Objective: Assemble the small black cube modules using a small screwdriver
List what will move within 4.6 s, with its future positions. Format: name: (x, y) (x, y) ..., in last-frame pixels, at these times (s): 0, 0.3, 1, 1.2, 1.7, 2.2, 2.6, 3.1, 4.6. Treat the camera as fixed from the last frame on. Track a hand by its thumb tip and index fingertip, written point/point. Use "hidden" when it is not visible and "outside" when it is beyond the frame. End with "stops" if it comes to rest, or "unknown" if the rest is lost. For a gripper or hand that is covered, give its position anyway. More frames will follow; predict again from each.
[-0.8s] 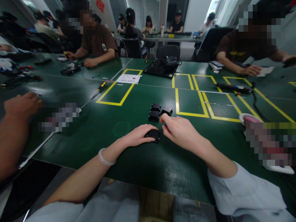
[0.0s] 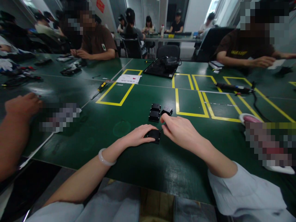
small black cube module: (154, 136) (154, 136) (153, 135) (153, 135) (153, 135) (153, 136) (153, 135) (154, 136) (161, 135)
small thin screwdriver: (161, 126) (162, 126) (161, 126) (161, 125) (161, 126) (161, 126) (161, 126) (162, 125) (171, 124)
left hand: (156, 140)/(159, 131) (156, 140)/(159, 131) (156, 140)/(159, 131) (156, 140)/(159, 131) (156, 140)/(160, 131) (156, 140)/(160, 131) (156, 140)/(159, 131) (156, 140)/(159, 131) (164, 139)/(165, 131)
right hand: (164, 125)/(163, 123) (165, 125)/(163, 123) (164, 125)/(164, 124) (162, 126)/(163, 125) (163, 125)/(164, 125) (165, 125)/(163, 124) (162, 125)/(164, 125) (162, 125)/(163, 124) (173, 122)/(170, 120)

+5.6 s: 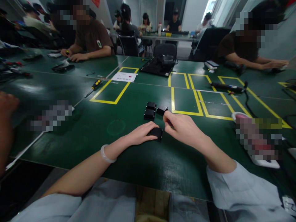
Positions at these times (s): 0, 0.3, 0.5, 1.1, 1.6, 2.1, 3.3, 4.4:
right hand: (167, 124)/(166, 124) (167, 123)/(165, 124) (166, 123)/(165, 123) (164, 125)/(165, 124) (161, 125)/(165, 126) (163, 125)/(163, 124) stops

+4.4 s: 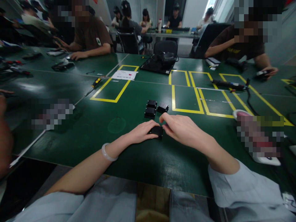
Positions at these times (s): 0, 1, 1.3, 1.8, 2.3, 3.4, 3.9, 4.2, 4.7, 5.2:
small thin screwdriver: (162, 123) (162, 122) (159, 126) (151, 127) (150, 127) (148, 123) stops
right hand: (164, 125)/(162, 123) (165, 124)/(163, 123) (162, 120)/(160, 119) (152, 120)/(151, 120) (149, 120)/(151, 119) (148, 124)/(146, 122) (146, 121)/(150, 121) stops

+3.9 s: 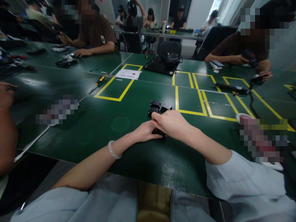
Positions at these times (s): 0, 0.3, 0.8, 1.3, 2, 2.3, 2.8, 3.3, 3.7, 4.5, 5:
small thin screwdriver: (155, 123) (155, 123) (156, 123) (156, 123) (160, 118) (158, 119) (157, 119) (157, 115) (153, 116) stops
right hand: (153, 120)/(157, 121) (153, 122)/(156, 121) (156, 121)/(155, 121) (154, 122)/(156, 122) (161, 115)/(160, 115) (158, 117)/(158, 117) (156, 116)/(157, 116) (154, 115)/(158, 115) (153, 117)/(153, 115) (154, 117)/(154, 116) (153, 117)/(157, 116)

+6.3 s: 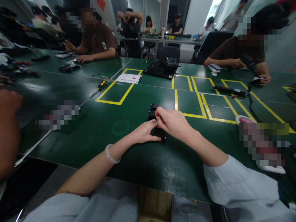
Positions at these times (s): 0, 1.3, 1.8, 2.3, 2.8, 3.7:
small thin screwdriver: (157, 118) (157, 119) (155, 121) (153, 121) stops
right hand: (158, 116)/(157, 116) (158, 118)/(158, 118) (156, 119)/(157, 120) (154, 118)/(154, 119) stops

